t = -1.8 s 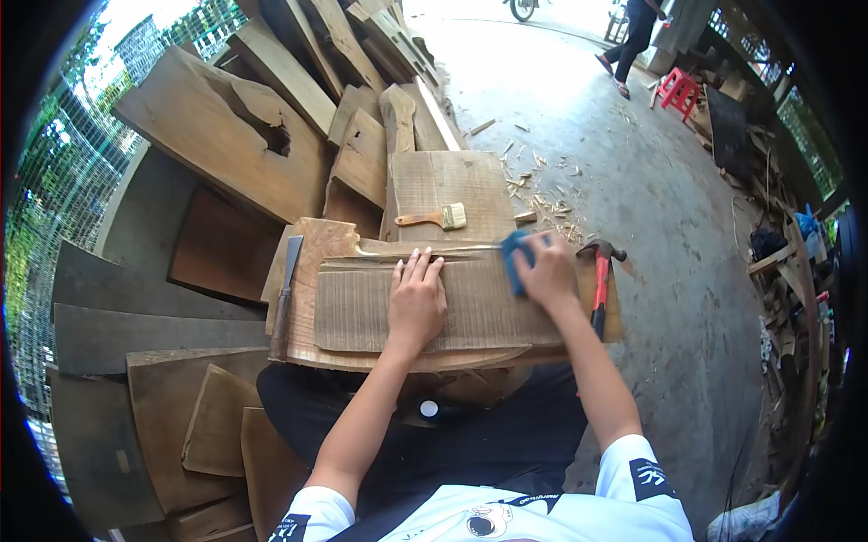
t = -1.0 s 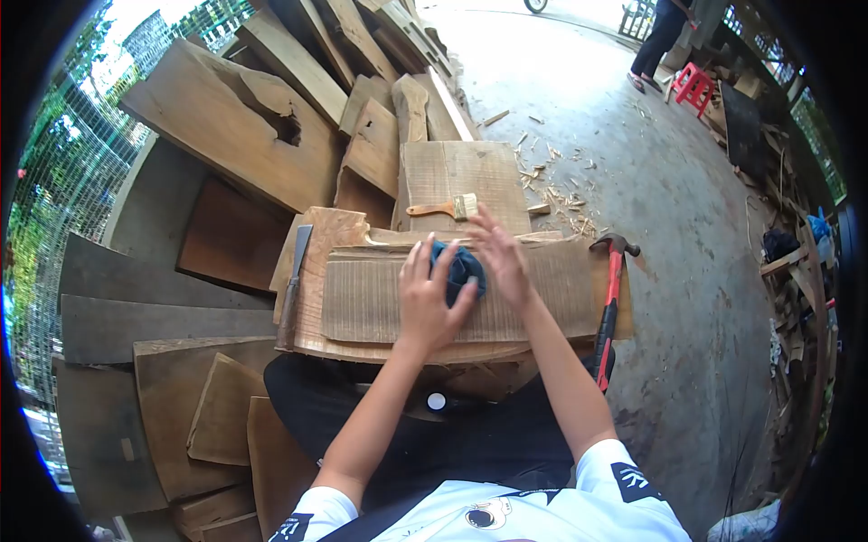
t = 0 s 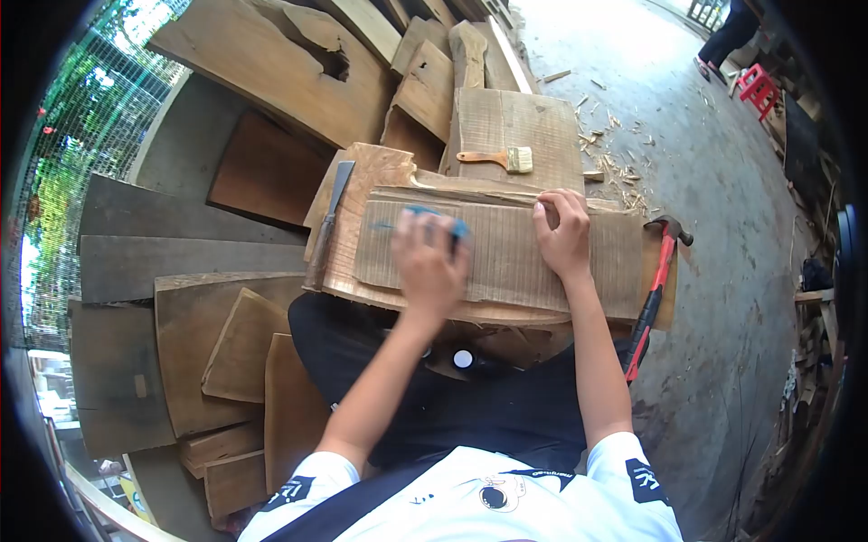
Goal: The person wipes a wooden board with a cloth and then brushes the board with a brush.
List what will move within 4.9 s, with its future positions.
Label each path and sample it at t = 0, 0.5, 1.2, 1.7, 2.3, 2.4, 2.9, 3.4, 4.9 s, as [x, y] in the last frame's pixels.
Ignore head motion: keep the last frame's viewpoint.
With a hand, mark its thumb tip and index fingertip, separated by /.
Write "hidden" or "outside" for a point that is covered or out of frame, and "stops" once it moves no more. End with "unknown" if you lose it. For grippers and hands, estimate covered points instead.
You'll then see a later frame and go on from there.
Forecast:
blue cloth: [439, 228] [454, 259] [541, 274] [376, 246] [533, 272] [535, 279] [545, 266] [592, 211] [558, 226]
left hand: [464, 243]/[449, 223] [480, 280]/[469, 266] [555, 299]/[556, 282] [402, 243]/[384, 229] [506, 233]/[507, 196] stops
right hand: [540, 206]/[542, 200] [539, 207]/[541, 203] [538, 207]/[542, 204] [543, 204]/[544, 204] [520, 296]/[539, 255] [529, 300]/[543, 266] [549, 270]/[559, 246] [584, 202]/[593, 196] [556, 222]/[564, 212]

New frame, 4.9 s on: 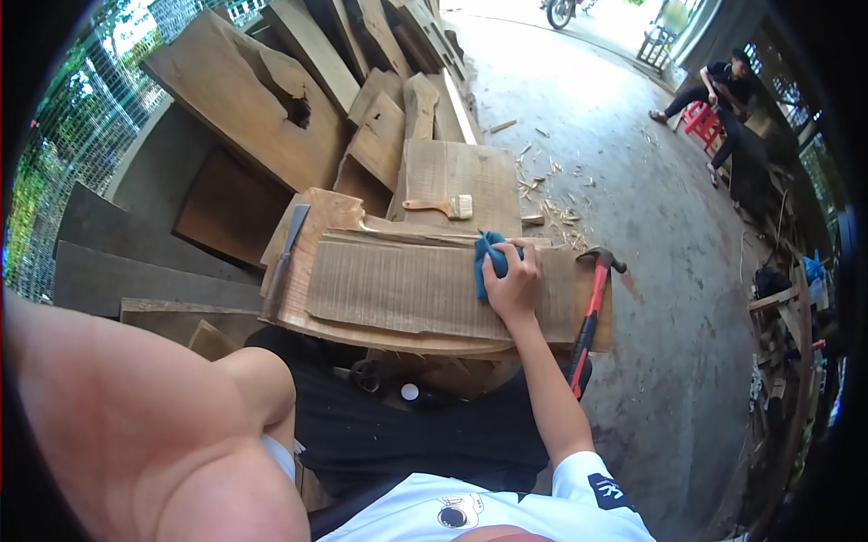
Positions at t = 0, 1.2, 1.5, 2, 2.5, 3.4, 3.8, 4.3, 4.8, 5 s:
blue cloth: [491, 262] [517, 260] [479, 269] [510, 263] [538, 267] [545, 294] [536, 302] [477, 305] [476, 305] [481, 298]
metal chisel: [285, 259] [285, 259] [285, 259] [285, 259] [285, 259] [285, 259] [285, 259] [268, 257] [255, 256] [229, 251]
right hand: [489, 258]/[496, 249] [506, 254]/[516, 247] [480, 263]/[490, 253] [505, 259]/[512, 253] [533, 266]/[542, 259] [545, 292]/[565, 276] [534, 309]/[552, 290] [476, 311]/[488, 293] [478, 311]/[488, 296] [485, 295]/[495, 280]

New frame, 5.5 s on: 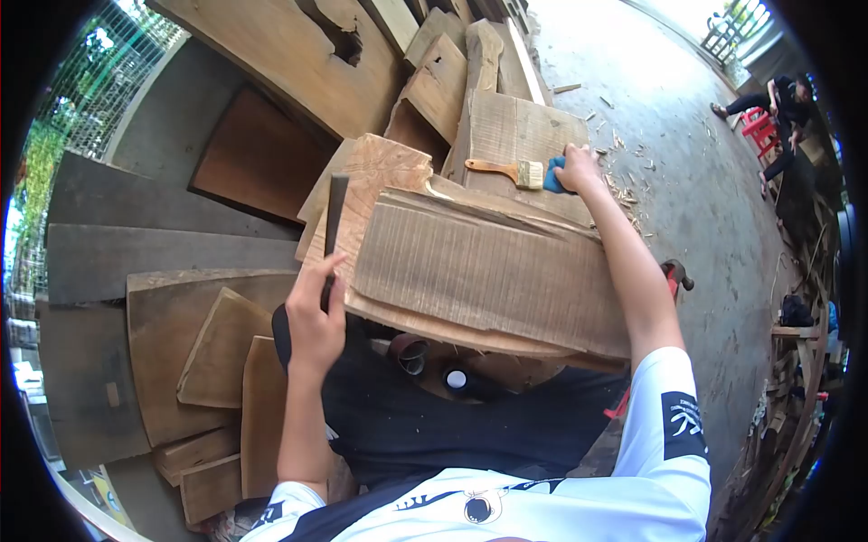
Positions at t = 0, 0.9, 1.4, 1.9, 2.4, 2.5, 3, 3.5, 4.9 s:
blue cloth: [556, 175] [568, 203] stops
wooden-handled paintbrush: [510, 171] [534, 132] [652, 266] [602, 258] [540, 279] [581, 288] [557, 294] [538, 304] [618, 276]
metal chisel: [330, 251] [364, 198] [354, 219] stops
left hand: [337, 276]/[340, 254] [365, 225]/[367, 198] [543, 196]/[528, 189] [537, 198]/[519, 206] [536, 201]/[520, 209] [537, 201]/[518, 208] [536, 202]/[517, 207] [537, 202]/[519, 207] [538, 201]/[522, 201]
right hand: [557, 170]/[568, 156] [530, 121]/[533, 124] [651, 230]/[649, 234] [630, 227]/[614, 244] [587, 251]/[566, 259] [628, 263]/[611, 268] [595, 267]/[577, 285] [577, 281]/[555, 296] [617, 266]/[619, 272]

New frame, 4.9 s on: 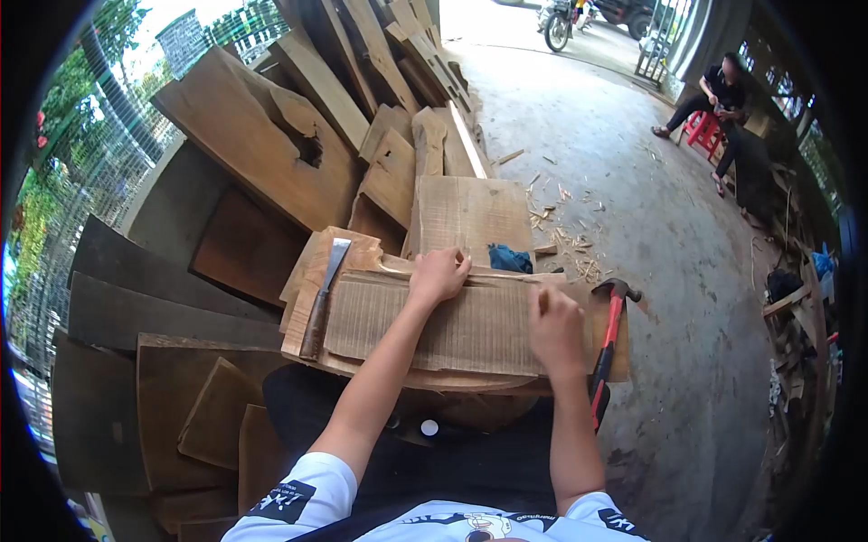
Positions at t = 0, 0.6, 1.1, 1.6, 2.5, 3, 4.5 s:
wooden-handled paintbrush: [541, 301] [537, 290] [551, 290] [563, 269] [535, 286] [545, 285] [530, 345]
right hand: [535, 292]/[540, 298] [526, 274]/[527, 289] [545, 278]/[547, 285] [548, 258]/[548, 264] [526, 275]/[523, 267] [540, 276]/[534, 265] [541, 328]/[537, 332]

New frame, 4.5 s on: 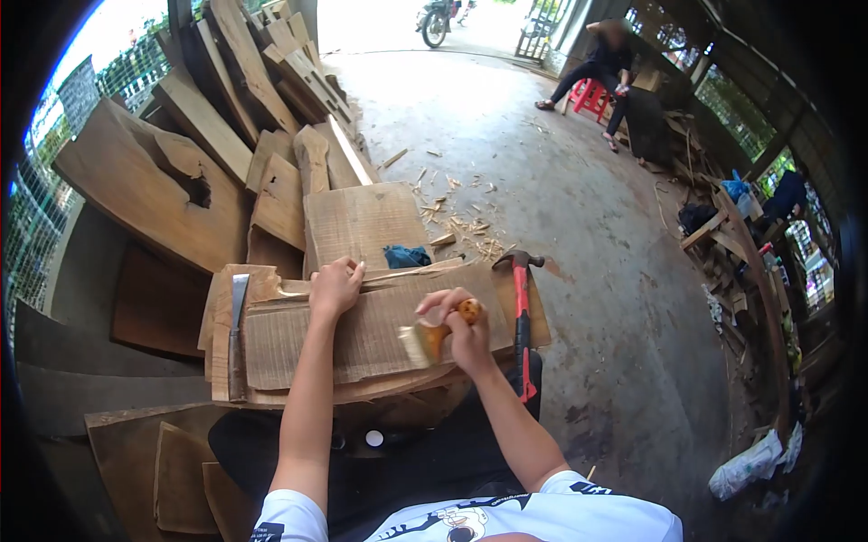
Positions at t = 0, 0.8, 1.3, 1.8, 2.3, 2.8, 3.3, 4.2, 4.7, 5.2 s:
wooden-handled paintbrush: [437, 333] [446, 335] [425, 333] [408, 324] [399, 319] [401, 311] [391, 312] [451, 258] [442, 275] [427, 274]
right hand: [443, 314]/[440, 319] [437, 324]/[436, 325] [420, 309]/[418, 312] [412, 289]/[402, 294] [399, 284]/[392, 285] [412, 268]/[403, 269] [400, 271]/[390, 274] [437, 255]/[435, 246] [403, 259]/[399, 254] [386, 256]/[381, 250]

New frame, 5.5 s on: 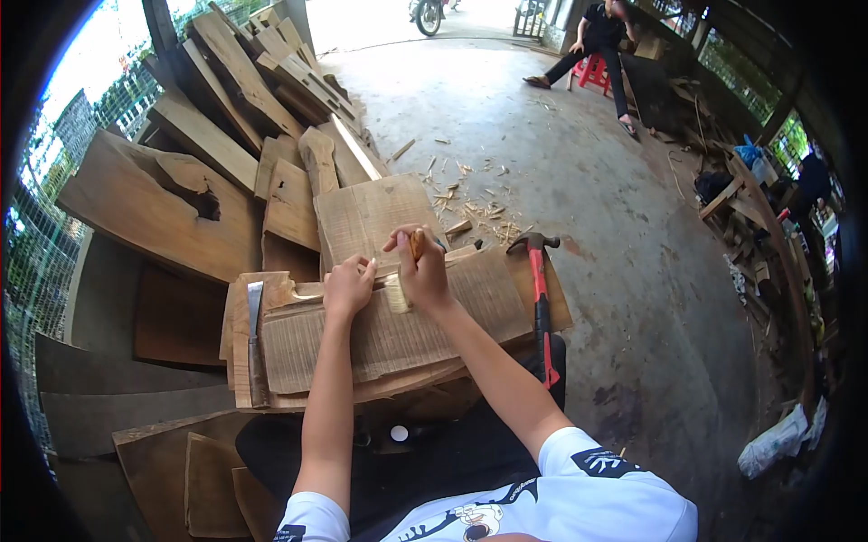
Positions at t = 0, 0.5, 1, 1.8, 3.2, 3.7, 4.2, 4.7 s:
wooden-handled paintbrush: [408, 268] [398, 260] [411, 260] [410, 270] [397, 309] [348, 324] [277, 335] [373, 337]
left hand: [373, 262]/[364, 265] [374, 262]/[367, 267] [373, 262]/[365, 267] [372, 260]/[366, 265] [388, 296]/[385, 304] [366, 333]/[357, 332] [281, 314]/[282, 324] [362, 327]/[368, 337]
right hand: [405, 231]/[399, 234] [401, 219]/[401, 232] [403, 241]/[421, 253] [411, 239]/[418, 256] [419, 269]/[421, 264] stops

